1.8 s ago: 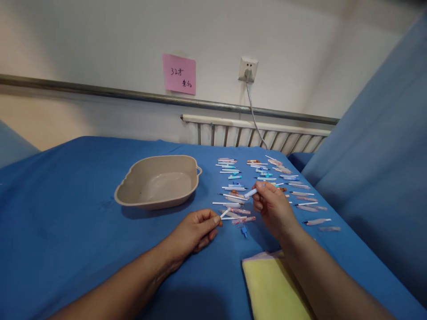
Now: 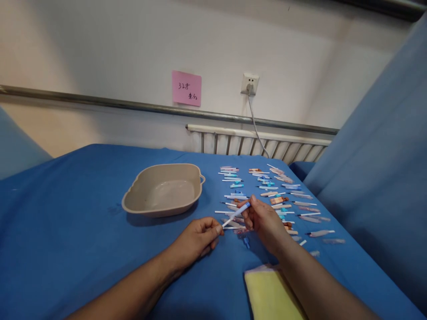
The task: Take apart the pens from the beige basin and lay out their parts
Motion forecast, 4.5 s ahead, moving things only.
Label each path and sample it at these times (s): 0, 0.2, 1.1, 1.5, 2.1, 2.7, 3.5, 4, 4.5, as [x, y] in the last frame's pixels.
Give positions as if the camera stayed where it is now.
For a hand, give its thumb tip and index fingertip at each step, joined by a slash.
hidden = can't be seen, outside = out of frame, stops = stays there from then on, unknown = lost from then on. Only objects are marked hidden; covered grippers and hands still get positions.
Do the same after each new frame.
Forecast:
pen body with white ink tube: [225, 224] [225, 226] [218, 210] [222, 219] [224, 224] [224, 224] [223, 227] [217, 237] [218, 238]
light blue pen barrel: [243, 209] [232, 239] [216, 247] [227, 233] [240, 217] [240, 217] [234, 223] [234, 230] [234, 232]
left hand: [227, 226]/[223, 235] [227, 226]/[222, 236] [219, 214]/[214, 222] [222, 222]/[217, 233] [222, 227]/[220, 237] [221, 228]/[219, 237] [221, 230]/[222, 238] [222, 245]/[225, 237] [218, 247]/[226, 234]
right hand: [251, 196]/[242, 208] [245, 200]/[237, 212] [227, 253]/[219, 249] [255, 199]/[258, 212] [243, 211]/[246, 222] [242, 212]/[244, 220] [238, 220]/[238, 227] [234, 237]/[229, 235] [233, 240]/[230, 238]

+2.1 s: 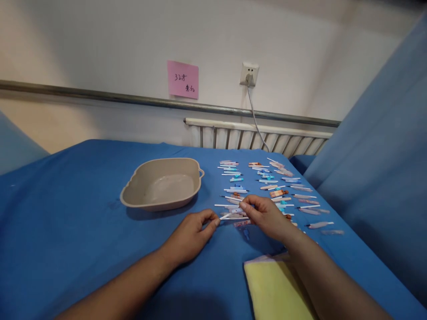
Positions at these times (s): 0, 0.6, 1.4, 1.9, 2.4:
pen body with white ink tube: [223, 217] [222, 217] [222, 220] [216, 229] [216, 231]
light blue pen barrel: [239, 210] [238, 210] [233, 216] [232, 223] [232, 225]
left hand: [220, 220]/[219, 229] [220, 221]/[218, 229] [220, 223]/[221, 231] [220, 237]/[224, 230] [217, 239]/[224, 227]
right hand: [241, 204]/[245, 214] [241, 205]/[242, 213] [236, 213]/[237, 220] [232, 229]/[228, 227] [232, 232]/[228, 231]

